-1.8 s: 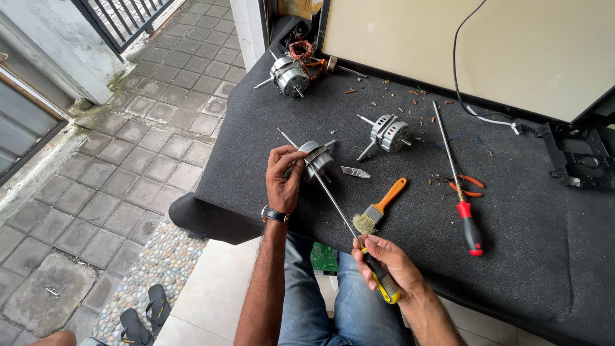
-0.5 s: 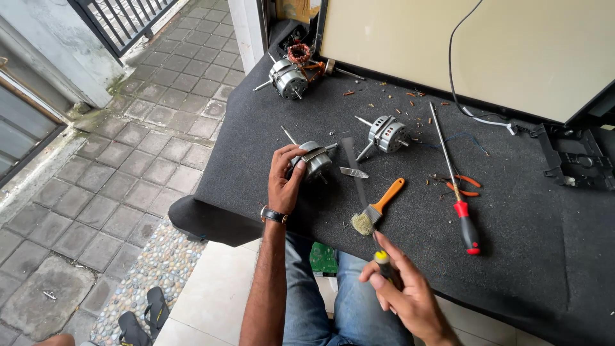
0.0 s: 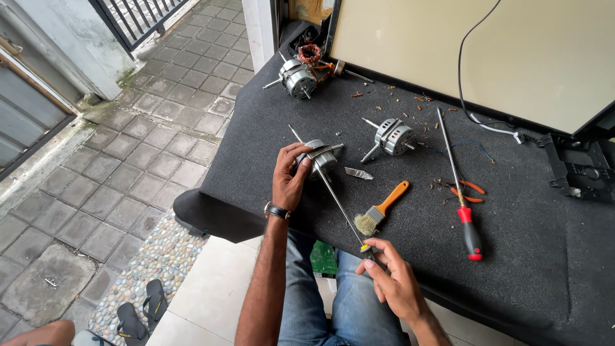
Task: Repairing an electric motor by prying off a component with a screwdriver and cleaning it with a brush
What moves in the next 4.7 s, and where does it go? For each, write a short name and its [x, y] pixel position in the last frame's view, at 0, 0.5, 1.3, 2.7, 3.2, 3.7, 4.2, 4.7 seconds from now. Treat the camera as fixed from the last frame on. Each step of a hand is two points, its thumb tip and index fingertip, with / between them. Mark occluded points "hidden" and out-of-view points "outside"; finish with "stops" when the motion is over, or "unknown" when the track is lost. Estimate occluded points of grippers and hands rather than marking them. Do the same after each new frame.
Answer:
yellow and black screwdriver: [358, 238] [356, 234] [353, 235] [349, 241] [343, 239] [334, 241] [326, 240] [332, 243]
right hand: [368, 261]/[363, 245] [367, 254]/[361, 240] [363, 251]/[360, 242] [362, 248]/[349, 256] [346, 250]/[345, 249] [336, 248]/[332, 248] [335, 246]/[323, 243] [328, 230]/[318, 237]

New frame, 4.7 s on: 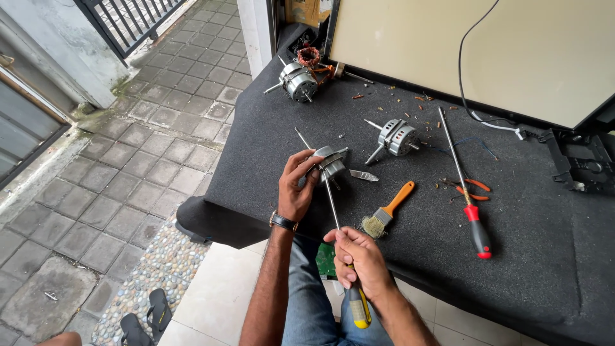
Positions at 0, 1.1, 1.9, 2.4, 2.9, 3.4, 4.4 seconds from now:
yellow and black screwdriver: [342, 246] [362, 249] [447, 228] stops
small metal screw: hidden hidden hidden hidden hidden [365, 157] [335, 162]
left hand: [316, 170]/[322, 158] [336, 188]/[315, 155] [329, 175]/[325, 135] [339, 137]/[337, 133] [342, 131]/[339, 132] [316, 119]/[314, 113] [304, 135]/[305, 130]
right hand: [338, 233]/[329, 241] [358, 214]/[349, 220] [380, 168]/[384, 162] [373, 161]/[375, 158] [369, 160]/[372, 156] [368, 162]/[372, 161] [341, 165]/[341, 166]

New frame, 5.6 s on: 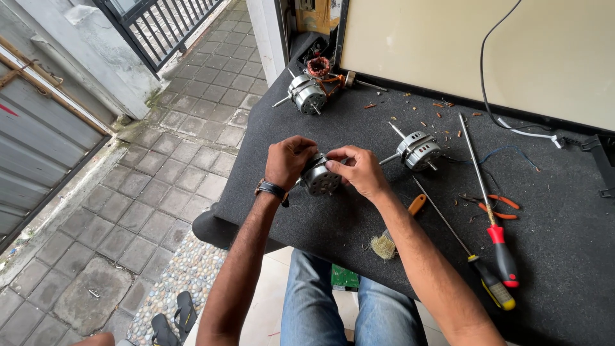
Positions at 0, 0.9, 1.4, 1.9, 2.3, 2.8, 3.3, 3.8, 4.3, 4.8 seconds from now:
yellow and black screwdriver: [466, 251] [466, 251] [466, 251] [466, 251] [466, 251] [466, 251] [465, 247] [430, 249] [382, 226] [380, 224]
left hand: [314, 148]/[316, 144] [314, 148]/[320, 143] [315, 151]/[322, 145] [316, 153]/[323, 147] [326, 183]/[323, 150] stops
right hand: [326, 163]/[328, 153] [325, 162]/[327, 155] [326, 163]/[327, 156] [326, 162]/[328, 155] [327, 161]/[328, 154] [330, 160]/[331, 153] [463, 277]/[475, 254] [450, 275]/[450, 253] [401, 254]/[403, 237] [400, 251]/[402, 236]

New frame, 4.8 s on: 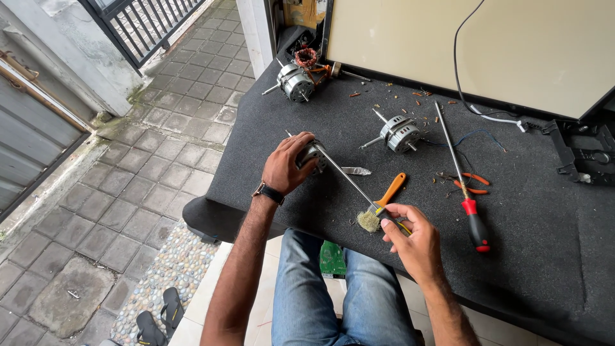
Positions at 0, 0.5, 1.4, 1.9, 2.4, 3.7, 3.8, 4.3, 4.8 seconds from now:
yellow and black screwdriver: [367, 199] [371, 197] [381, 193] [375, 201] [392, 193] [425, 199] stops
long red and black screwdriver: [461, 181] [461, 181] [461, 181] [461, 181] [461, 181] [424, 234] [418, 237] [408, 232] [414, 230]
right hand: [385, 221]/[387, 209] [379, 219]/[393, 203] [399, 201]/[395, 208] [389, 221]/[389, 208] [402, 215]/[406, 204] [465, 277]/[458, 252] [459, 280]/[451, 254] [444, 274]/[438, 250] [447, 272]/[444, 249]

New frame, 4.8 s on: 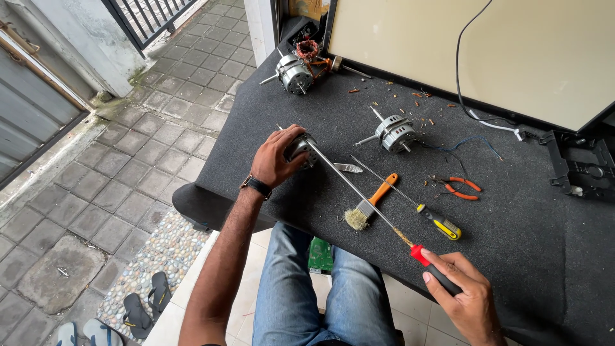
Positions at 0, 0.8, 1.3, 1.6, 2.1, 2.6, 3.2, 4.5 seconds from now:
long red and black screwdriver: [397, 231] [397, 228] [406, 225] [404, 223] [404, 220] [409, 211] stops
right hand: [426, 275]/[424, 252] [435, 272]/[430, 245] [447, 257]/[436, 248] [442, 252]/[434, 251] [455, 253]/[452, 237] [480, 262]/[488, 247] [474, 260]/[493, 242] [476, 265]/[506, 234]

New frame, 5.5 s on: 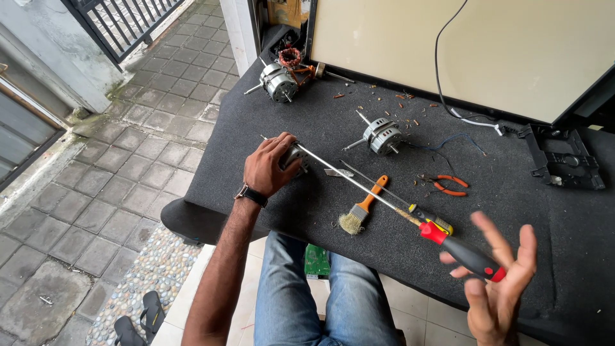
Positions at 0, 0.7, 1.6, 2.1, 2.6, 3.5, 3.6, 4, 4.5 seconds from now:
right hand: [477, 280]/[519, 229] [465, 272]/[502, 232] [463, 268]/[514, 228] [459, 271]/[527, 224] [460, 271]/[517, 234] [463, 263]/[501, 229] [459, 264]/[506, 233] [464, 260]/[496, 238] [482, 258]/[491, 240]

